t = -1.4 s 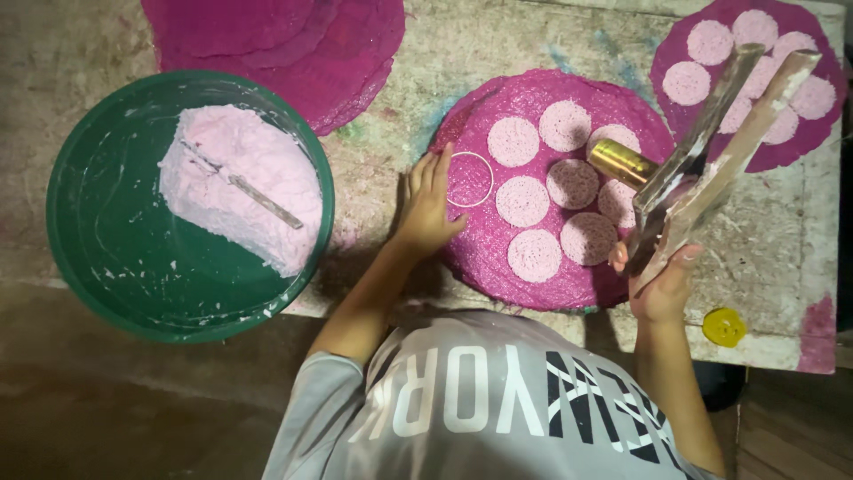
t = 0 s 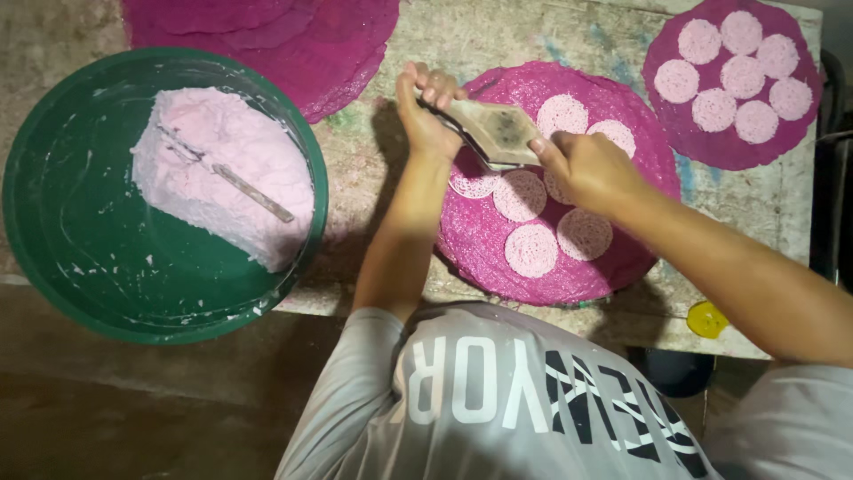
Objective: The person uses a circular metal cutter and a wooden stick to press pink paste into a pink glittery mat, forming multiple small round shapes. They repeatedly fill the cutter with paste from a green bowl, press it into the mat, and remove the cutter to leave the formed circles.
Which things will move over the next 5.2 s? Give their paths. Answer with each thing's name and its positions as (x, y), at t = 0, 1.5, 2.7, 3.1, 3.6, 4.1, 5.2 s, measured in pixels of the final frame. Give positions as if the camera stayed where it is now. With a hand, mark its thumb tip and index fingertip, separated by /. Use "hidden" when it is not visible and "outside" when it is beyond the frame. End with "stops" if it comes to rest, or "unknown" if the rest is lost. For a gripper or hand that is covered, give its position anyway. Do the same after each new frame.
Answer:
wooden hand press with brass cylinder: (490, 133) (351, 451) (136, 217) (157, 196) (96, 221) (67, 415) (87, 310)
flat stick spatula: (233, 180) (233, 180) (350, 181) (268, 199) (234, 199) (263, 206) (252, 173)
left hand: (409, 65)/(420, 86) (337, 399)/(357, 382) (158, 215)/(94, 188) (176, 180)/(52, 156) (145, 204)/(25, 197) (114, 386)/(64, 404) (110, 274)/(60, 277)
right hand: (535, 144)/(552, 163) (422, 440)/(445, 380) (396, 176)/(393, 178) (308, 210)/(285, 183) (288, 202)/(253, 191) (142, 262)/(126, 264) (307, 177)/(292, 146)

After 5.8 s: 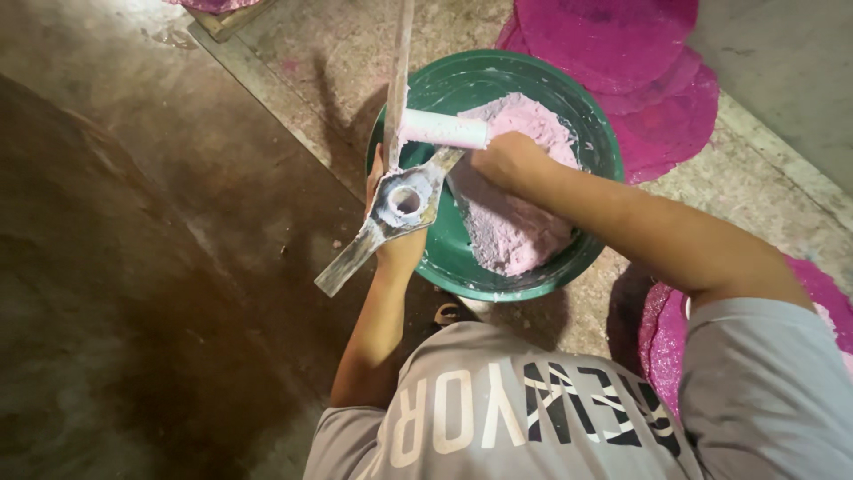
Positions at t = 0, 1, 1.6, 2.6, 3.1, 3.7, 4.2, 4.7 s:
wooden hand press with brass cylinder: (405, 189) (498, 214) (500, 206) (472, 143) (500, 193) (488, 204) (456, 166) (477, 151)
flat stick spatula: hidden (531, 242) (551, 241) (541, 226) (588, 225) (572, 232) (568, 201) (541, 187)
left hand: (435, 185)/(396, 155) (519, 241)/(511, 175) (510, 221)/(511, 185) (485, 156)/(435, 80) (511, 189)/(471, 114) (505, 215)/(509, 177) (486, 181)/(483, 142) (496, 170)/(477, 129)
right hand: (483, 161)/(486, 161) (547, 250)/(545, 234) (573, 260)/(573, 247) (575, 243)/(560, 226) (611, 221)/(611, 239) (629, 257)/(619, 239) (613, 236)/(615, 219) (558, 214)/(546, 185)

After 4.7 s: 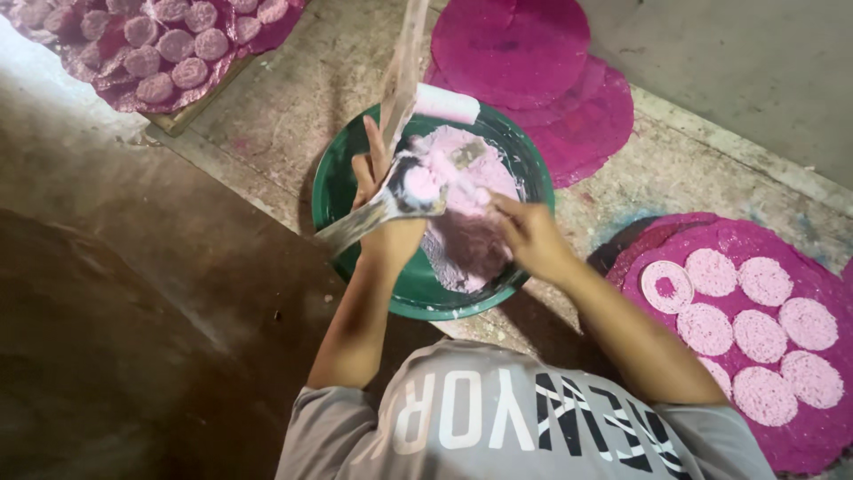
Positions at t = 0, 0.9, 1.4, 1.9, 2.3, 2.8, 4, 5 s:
wooden hand press with brass cylinder: (411, 176) (616, 301) (687, 343) (751, 313) (723, 290) (739, 287) outside (710, 335)
thin white ring mold: (666, 287) (666, 287) (666, 287) (666, 287) (666, 287) (666, 287) (654, 313) (656, 308)
left hand: (432, 189)/(406, 158) (575, 325)/(600, 292) (668, 377)/(705, 342) (700, 214)/(755, 190) (667, 188)/(687, 192) (696, 204)/(715, 215) (630, 349)/(647, 271) (633, 234)/(665, 235)
right hand: (496, 218)/(480, 195) (771, 335)/outside (805, 423)/(824, 329) (821, 370)/(750, 375) (779, 336)/(723, 365) (810, 332)/(736, 347) outside/(817, 414) (773, 369)/(720, 402)

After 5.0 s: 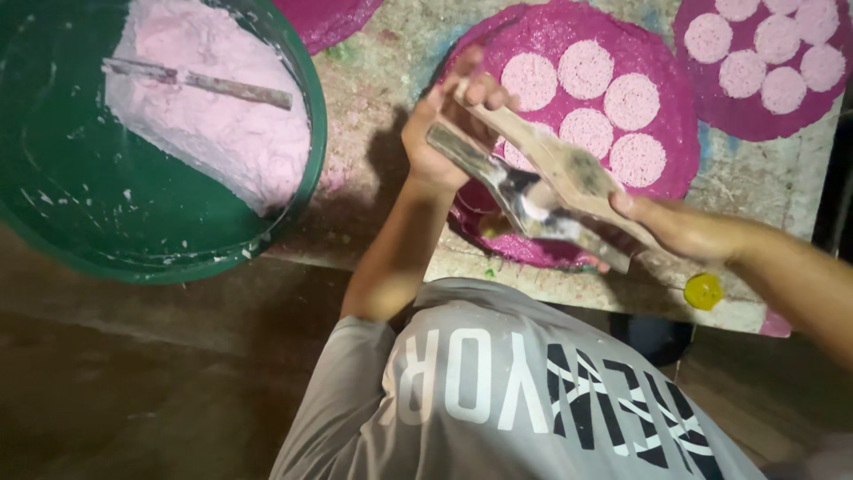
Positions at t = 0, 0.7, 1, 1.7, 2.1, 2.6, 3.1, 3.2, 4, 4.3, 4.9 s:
wooden hand press with brass cylinder: (549, 187) (521, 148) (502, 146) (520, 138) (523, 144) (618, 146) (808, 249) (796, 246) (737, 225) (737, 242) (737, 242)
thin white ring mold: (477, 197) (477, 197) (477, 197) (477, 197) (477, 197) (500, 199) (501, 207) (501, 204) hidden hidden (423, 214)
round pink mat with paste circles: (573, 133) (573, 133) (573, 133) (573, 133) (573, 133) (573, 133) (573, 133) (573, 133) (573, 133) (585, 140) (591, 141)
left hand: (428, 97)/(467, 82) (400, 74)/(424, 84) (390, 53)/(404, 68) (414, 45)/(432, 56) (443, 129)/(462, 124) (454, 223)/(473, 190) (508, 239)/(471, 161) (508, 235)/(466, 159) (451, 183)/(447, 155) (463, 141)/(458, 125) (471, 134)/(460, 128)
right hand: (618, 196)/(581, 237) (565, 174)/(578, 206) (544, 174)/(544, 190) (564, 160)/(565, 197) (574, 179)/(561, 193) (657, 226)/(595, 197) (774, 277)/(763, 271) (754, 280)/(757, 276) (729, 188)/(749, 174) (706, 116)/(719, 113) (722, 110)/(726, 110)

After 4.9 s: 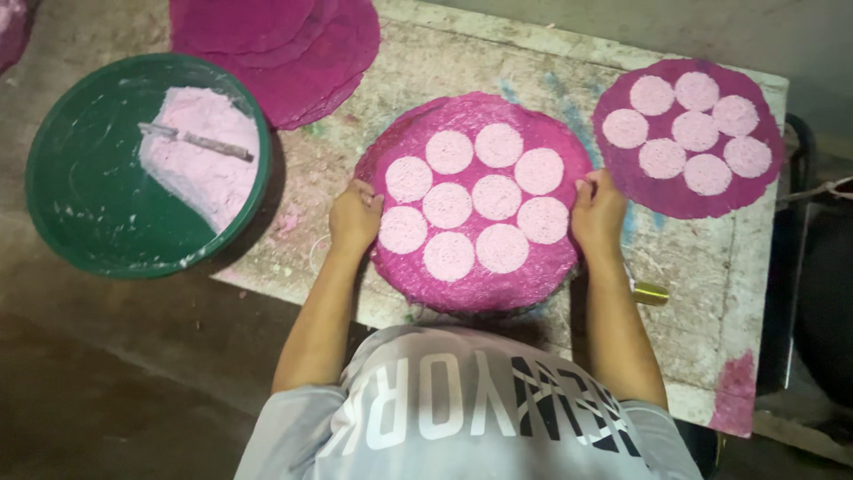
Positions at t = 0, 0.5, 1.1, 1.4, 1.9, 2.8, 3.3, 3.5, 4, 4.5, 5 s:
wooden hand press with brass cylinder: (634, 291) (634, 291) (634, 291) (634, 291) (634, 291) (634, 291) (634, 291) (634, 291) (615, 295) (571, 312) (560, 315)
round pink mat with paste circles: (475, 203) (569, 179) (695, 173) (662, 156) (484, 213) (487, 204) (487, 204) (487, 204) (480, 215) (471, 212) (471, 214)
plain round pink mat: hidden (610, 56) (762, 61) (776, 75) (776, 75) (687, 112) (433, 28) outside (261, 46) stops
left hand: (378, 196)/(369, 191) (478, 125)/(471, 126) (644, 102)/(640, 97) (580, 63)/(586, 58) (391, 162)/(386, 159) (333, 256)/(333, 245) (330, 226)/(335, 215) (349, 213)/(355, 204) (379, 213)/(389, 201) (364, 213)/(376, 208) (366, 211)/(376, 202)
right hand: (578, 178)/(584, 179) (710, 148)/(711, 146) (833, 166)/(842, 166) (837, 137)/(842, 138) (606, 195)/(607, 192) (658, 168)/(663, 165) (346, 36)/(342, 28) (279, 106)/(265, 69) (589, 324)/(622, 320) (587, 299)/(608, 292) (574, 241)/(575, 241)

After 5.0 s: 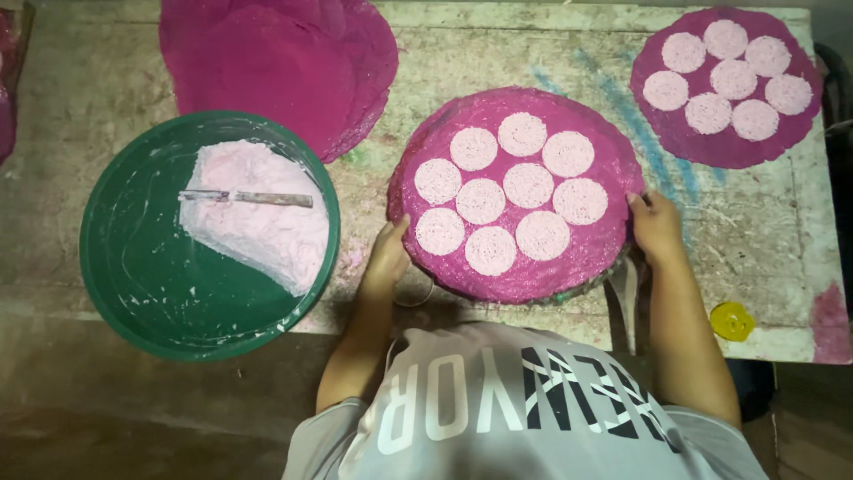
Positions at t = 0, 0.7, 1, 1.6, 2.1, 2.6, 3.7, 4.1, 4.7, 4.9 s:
wooden hand press with brass cylinder: (622, 280) (622, 280) (622, 280) (622, 280) (622, 280) (622, 280) (744, 230) (650, 156) (451, 200) (437, 185)
thin white ring mold: (411, 284) (411, 284) (411, 284) (411, 284) (411, 284) (411, 284) (411, 284) (397, 245) (338, 220) (338, 220)
round pink mat with paste circles: (513, 193) (499, 184) (500, 190) (498, 190) (560, 179) (755, 160) (660, 148) stops
round tray stacked with pink mats: (512, 197) (499, 189) (500, 194) (484, 190) stops
left hand: (407, 215)/(413, 204) (392, 209)/(400, 195) (386, 209)/(380, 190) (399, 193)/(392, 193) (457, 155)/(465, 129) (648, 107)/(676, 84) (380, 275)/(364, 265) (388, 246)/(380, 242) (351, 149)/(376, 148) (344, 152)/(365, 158)
right hand: (628, 197)/(628, 196) (619, 194)/(620, 184) (622, 183)/(634, 167) (597, 149)/(598, 146) (675, 117)/(673, 116) outside (714, 294)/(755, 255) (625, 243)/(603, 225) (501, 192)/(513, 235) (479, 177)/(511, 215)

